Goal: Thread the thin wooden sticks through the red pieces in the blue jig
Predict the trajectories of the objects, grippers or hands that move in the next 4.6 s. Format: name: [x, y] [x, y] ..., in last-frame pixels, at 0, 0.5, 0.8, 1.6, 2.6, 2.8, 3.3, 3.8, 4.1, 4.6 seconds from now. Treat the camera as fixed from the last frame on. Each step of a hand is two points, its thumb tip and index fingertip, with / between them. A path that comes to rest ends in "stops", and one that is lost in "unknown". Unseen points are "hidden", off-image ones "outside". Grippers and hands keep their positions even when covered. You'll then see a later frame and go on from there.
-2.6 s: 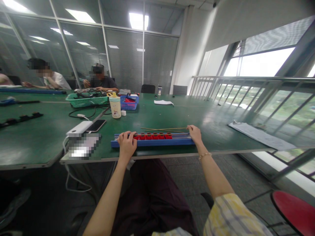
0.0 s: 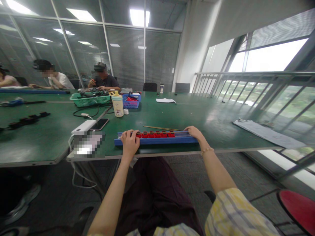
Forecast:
right hand: [189, 132]/[184, 133] [193, 130]/[190, 129] [187, 131]/[186, 131] [188, 130]/[188, 134] [192, 129]/[191, 134] [194, 129]/[193, 133] [199, 130]/[197, 133] [204, 130]/[200, 133] [201, 128]/[198, 132] [191, 128]/[192, 131]

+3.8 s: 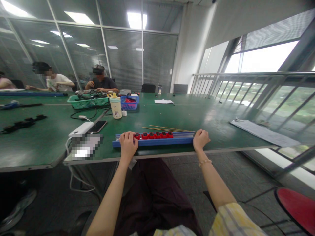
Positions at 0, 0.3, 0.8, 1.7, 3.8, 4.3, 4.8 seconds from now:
right hand: [201, 130]/[198, 133] [199, 129]/[196, 132] [189, 129]/[190, 131] [177, 131]/[179, 132] [178, 132]/[179, 132] [178, 134]/[180, 133] [179, 134]/[181, 135]

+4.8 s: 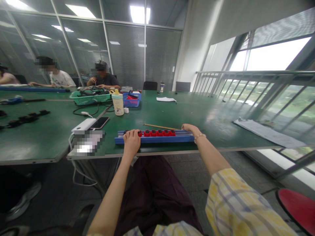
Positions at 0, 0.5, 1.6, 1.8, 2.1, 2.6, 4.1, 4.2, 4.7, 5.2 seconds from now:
thin wooden stick: [165, 127] [165, 125] [168, 112] [163, 116] [163, 120] [162, 128] stops
right hand: [181, 132]/[182, 133] [182, 127]/[181, 128] [192, 127]/[188, 127] [189, 126]/[185, 126] [190, 127]/[186, 128] [189, 128]/[184, 130] [187, 128]/[186, 126] [187, 128]/[185, 127] [185, 128]/[183, 128] [187, 126]/[184, 127]

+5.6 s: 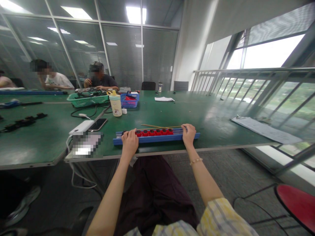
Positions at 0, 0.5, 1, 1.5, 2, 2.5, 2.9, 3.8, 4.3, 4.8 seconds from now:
blue jig with red pieces: [157, 137] [157, 137] [157, 137] [156, 137] [152, 137] stops
thin wooden stick: [163, 127] [163, 127] [163, 127] [163, 127] [163, 127] [163, 127] [163, 127] [162, 126] [166, 123] [168, 119]
thin wooden stick: [164, 127] [164, 127] [164, 127] [164, 127] [164, 127] [164, 127] [164, 127] [164, 126] [167, 122] [171, 120]
left hand: [136, 136]/[136, 129] [137, 136]/[136, 130] [136, 136]/[136, 129] [136, 136]/[136, 130] [131, 136]/[131, 130] stops
right hand: [183, 126]/[182, 127] [185, 126]/[183, 126] [187, 127]/[187, 126] [187, 127]/[187, 125] [183, 128]/[183, 125] [186, 124]/[184, 124] [177, 125]/[175, 125] [174, 129]/[172, 130] [177, 122]/[175, 122] [184, 127]/[181, 124]

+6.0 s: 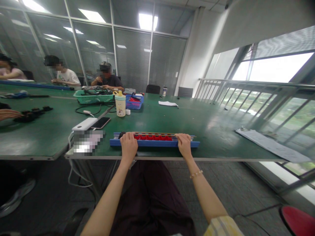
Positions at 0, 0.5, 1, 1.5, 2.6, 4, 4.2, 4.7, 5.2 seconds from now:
thin wooden stick: [168, 134] [169, 134] [172, 134] [175, 132] [172, 132] [172, 126] [173, 125] [180, 122] [175, 124]
right hand: [178, 137]/[174, 136] [178, 137]/[174, 136] [179, 137]/[175, 135] [183, 136]/[180, 134] [182, 136]/[178, 134] [183, 138]/[180, 134] stops

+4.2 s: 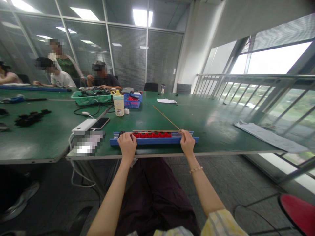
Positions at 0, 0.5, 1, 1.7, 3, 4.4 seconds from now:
thin wooden stick: [171, 122] [179, 118] [174, 121] [172, 122] [157, 131] [157, 130]
right hand: [183, 134]/[179, 131] [186, 133]/[182, 129] [184, 133]/[180, 130] [184, 133]/[179, 131] [175, 135]/[170, 133] [175, 134]/[173, 132]

